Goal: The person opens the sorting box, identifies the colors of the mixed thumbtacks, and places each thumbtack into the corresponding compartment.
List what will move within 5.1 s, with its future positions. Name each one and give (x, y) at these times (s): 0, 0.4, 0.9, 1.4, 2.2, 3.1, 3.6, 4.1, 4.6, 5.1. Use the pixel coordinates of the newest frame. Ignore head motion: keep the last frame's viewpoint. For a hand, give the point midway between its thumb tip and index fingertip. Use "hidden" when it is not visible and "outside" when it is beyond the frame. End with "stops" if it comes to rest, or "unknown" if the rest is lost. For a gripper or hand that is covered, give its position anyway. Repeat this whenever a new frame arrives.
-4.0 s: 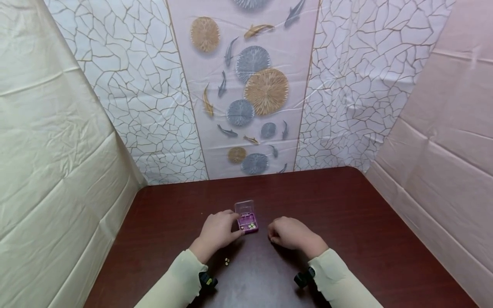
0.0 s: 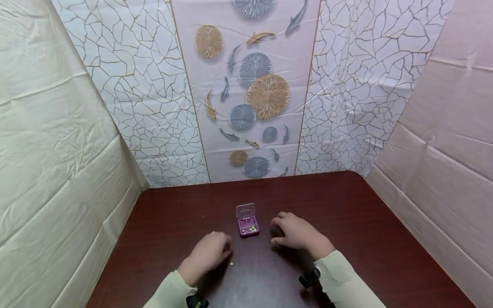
left hand: (234, 250) (238, 239) (245, 227) (250, 226) (252, 226) (251, 227) (250, 228) (243, 230) (238, 239) (231, 253)

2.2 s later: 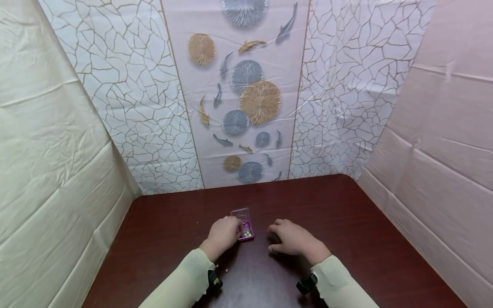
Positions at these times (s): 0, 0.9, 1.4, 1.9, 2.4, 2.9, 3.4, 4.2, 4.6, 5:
left hand: (247, 230) (245, 232) (244, 232) (237, 235) (232, 243) (225, 258) (222, 261) (219, 260) (224, 252) (230, 242)

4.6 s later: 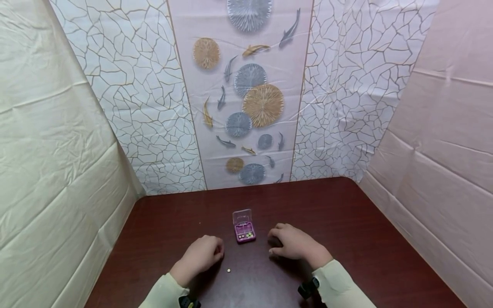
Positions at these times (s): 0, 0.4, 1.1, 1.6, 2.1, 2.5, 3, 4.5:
left hand: (226, 252) (232, 242) (243, 233) (244, 234) (244, 235) (245, 235) (246, 234) (237, 254)

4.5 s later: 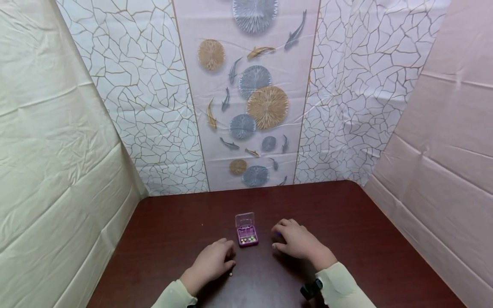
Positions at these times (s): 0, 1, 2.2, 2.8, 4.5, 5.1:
gold round thumbtack: (230, 274) (232, 272) hidden (242, 240) stops
left hand: (239, 258) (237, 271) (239, 245) (246, 239) (244, 238) (226, 239)

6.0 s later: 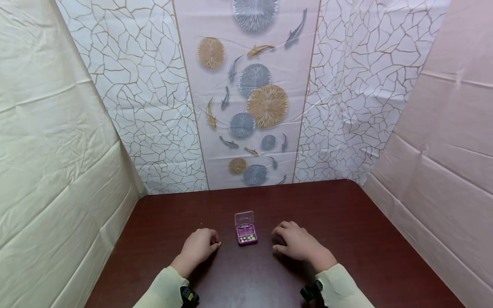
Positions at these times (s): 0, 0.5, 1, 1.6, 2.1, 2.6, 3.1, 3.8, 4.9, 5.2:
orange pushpin: (219, 243) (218, 242) hidden hidden hidden (240, 229) stops
left hand: (225, 243) (225, 242) (223, 238) (236, 229) (244, 226) (246, 229) (245, 230) (229, 233) (225, 240) (228, 237)

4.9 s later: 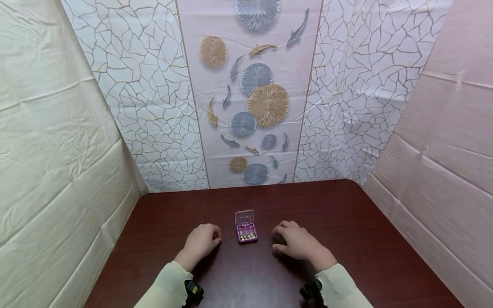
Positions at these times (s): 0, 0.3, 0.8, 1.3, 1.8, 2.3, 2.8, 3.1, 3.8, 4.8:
left hand: (226, 239) (229, 235) (238, 231) (246, 227) (247, 226) (244, 229) (227, 239) (224, 239) stops
right hand: (277, 238) (277, 239) (279, 239) (280, 239) (282, 237) (285, 236) (289, 231) (288, 231) stops

